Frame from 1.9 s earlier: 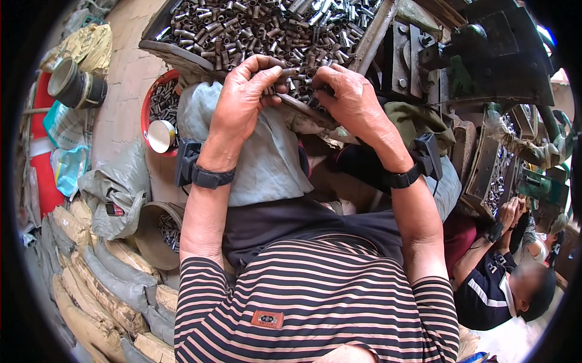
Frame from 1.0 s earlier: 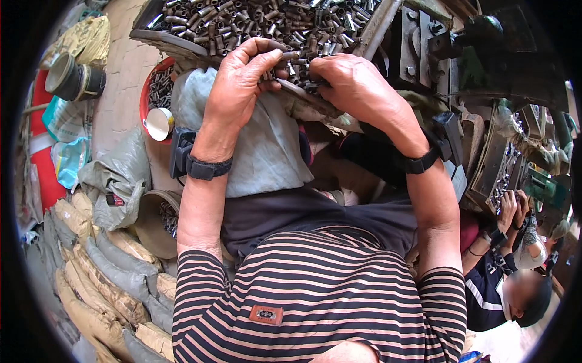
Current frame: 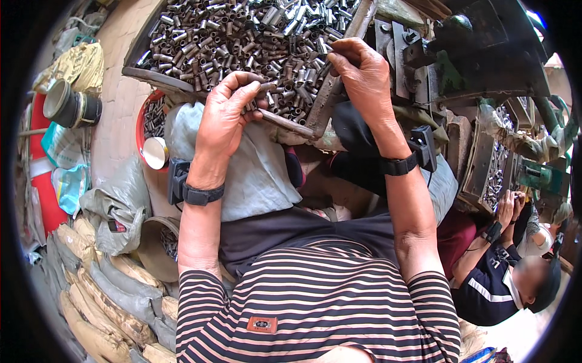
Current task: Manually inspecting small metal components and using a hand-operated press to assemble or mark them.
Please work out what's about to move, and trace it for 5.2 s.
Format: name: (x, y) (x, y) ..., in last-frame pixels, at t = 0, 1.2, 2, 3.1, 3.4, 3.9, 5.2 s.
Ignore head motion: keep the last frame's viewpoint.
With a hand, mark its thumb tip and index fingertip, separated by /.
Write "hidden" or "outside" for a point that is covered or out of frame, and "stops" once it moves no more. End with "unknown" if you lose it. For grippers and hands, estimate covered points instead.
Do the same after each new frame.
handful of small metal sleeves: (252, 105) (312, 135) (254, 110) (260, 90) (307, 116) (319, 127) (377, 131)
dark metal sleeve: (267, 87) (325, 116) hidden hidden hidden hidden hidden
shiny metal pin: (328, 48) (334, 120) hidden hidden hidden hidden hidden
dark metal sleeve: hidden hidden hidden (282, 70) (328, 99) (336, 108) hidden
shiny metal pin: hidden hidden hidden (337, 103) (348, 95) (347, 108) (396, 123)
left hand: (253, 85)/(258, 79) (317, 111)/(321, 107) (256, 87)/(258, 82) (266, 67)/(272, 60) (314, 92)/(320, 86) (328, 106)/(333, 98) (392, 115)/(391, 113)
right hand: (331, 55)/(331, 46) (348, 117)/(342, 111) (303, 96)/(305, 94) (349, 97)/(344, 99) (370, 89)/(358, 93) (367, 101)/(356, 101) (408, 124)/(402, 130)

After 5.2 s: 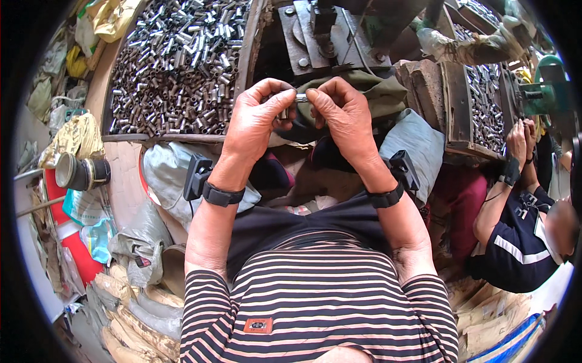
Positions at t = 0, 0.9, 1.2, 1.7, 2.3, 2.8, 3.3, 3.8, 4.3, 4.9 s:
green press handwheel with cloth-wrapped handle: (496, 41) (510, 32) (501, 17) (503, 23) (515, 23) (505, 16) (511, 21) hidden hidden hidden
handful of small metal sleeves: (284, 113) (295, 58) (295, 42) (293, 37) (290, 32) (287, 34) (285, 36) (282, 38) hidden hidden
shiny metal pin: (301, 97) (307, 39) (305, 24) hidden hidden hidden hidden hidden hidden hidden
left hand: (290, 91)/(293, 90) (297, 40)/(295, 40) (293, 26)/(292, 26) (303, 16)/(303, 20) (285, 18)/(288, 19) (299, 18)/(297, 25) (313, 18)/(315, 20) (281, 22)/(285, 21) (287, 19)/(286, 25) (288, 22)/(290, 22)
right hand: (311, 92)/(315, 101) (480, 55)/(498, 52) (514, 32)/(508, 24) (496, 12)/(494, 8) (489, 16)/(489, 23) (490, 14)/(487, 12) (481, 29)/(480, 34) (480, 12)/(483, 17) (472, 11)/(476, 15) (472, 18)/(475, 15)

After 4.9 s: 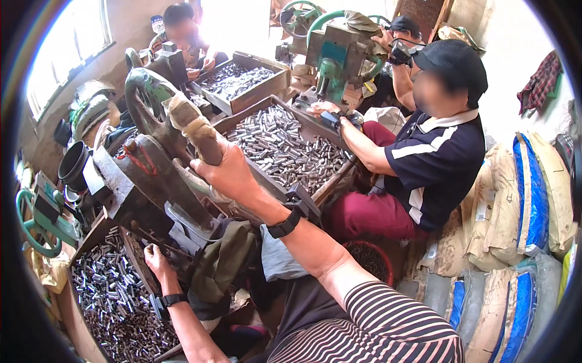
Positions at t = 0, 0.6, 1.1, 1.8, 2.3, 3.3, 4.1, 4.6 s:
green press handwheel with cloth-wrapped handle: (171, 116) (174, 119) (173, 120) (205, 132) (203, 132) (209, 122) (221, 125) (216, 129)
left hand: (154, 243)/(155, 241) (147, 244)/(152, 251) (153, 251)/(155, 249) (155, 238)/(157, 242) (146, 251)/(156, 258) (157, 238)/(163, 242) (157, 234)/(160, 234) (155, 232)/(155, 232)
right hand: (197, 164)/(201, 153) (195, 167)/(201, 159) (190, 161)/(195, 153) (209, 166)/(211, 167) (197, 150)/(203, 152) (207, 143)/(210, 141) (213, 161)/(216, 158) (209, 164)/(212, 163)

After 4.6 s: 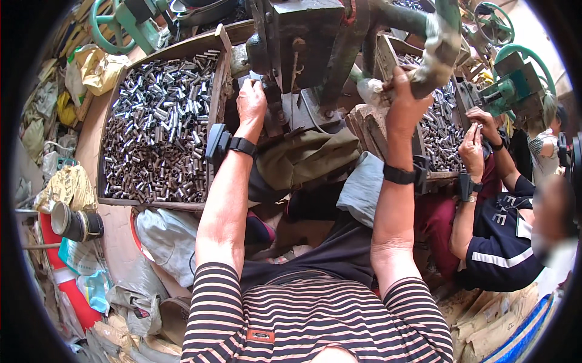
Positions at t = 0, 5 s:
green press handwheel with cloth-wrapped handle: (427, 47) (403, 15)

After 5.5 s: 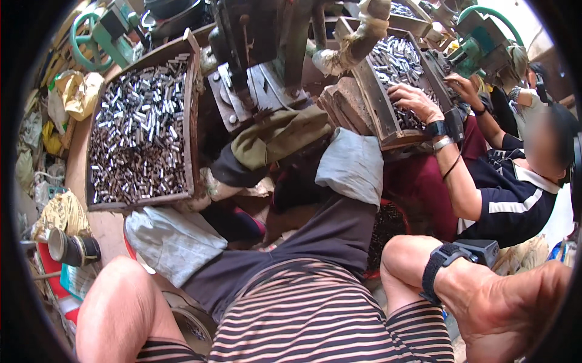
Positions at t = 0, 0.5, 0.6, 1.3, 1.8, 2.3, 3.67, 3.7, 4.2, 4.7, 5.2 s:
shiny metal pin: hidden hidden hidden hidden hidden hidden (186, 160) (184, 157) (179, 154) (181, 163) (168, 163)
dark metal sleeve: hidden hidden hidden hidden hidden hidden (171, 153) (171, 154) (171, 159) (178, 166) hidden

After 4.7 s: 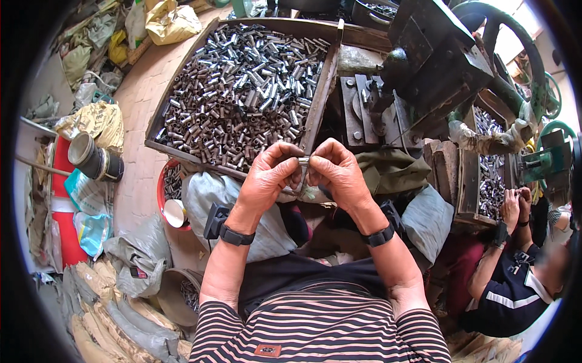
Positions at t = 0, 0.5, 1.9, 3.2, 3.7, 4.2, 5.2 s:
shiny metal pin: (305, 161) (288, 151) hidden hidden hidden hidden hidden
shiny metal pin: hidden hidden (306, 117) (298, 143) (311, 145) (309, 154) hidden
left hand: (294, 159)/(297, 153) (280, 142)/(282, 143) (270, 137)/(265, 130) (287, 141)/(288, 137) (291, 143)/(292, 141) (300, 150)/(300, 148) (281, 132)/(279, 123)
right hand: (314, 157)/(318, 159) (297, 147)/(299, 152) (317, 108)/(313, 105) (300, 162)/(296, 148) (324, 135)/(322, 150) (317, 144)/(317, 157) (293, 107)/(297, 104)

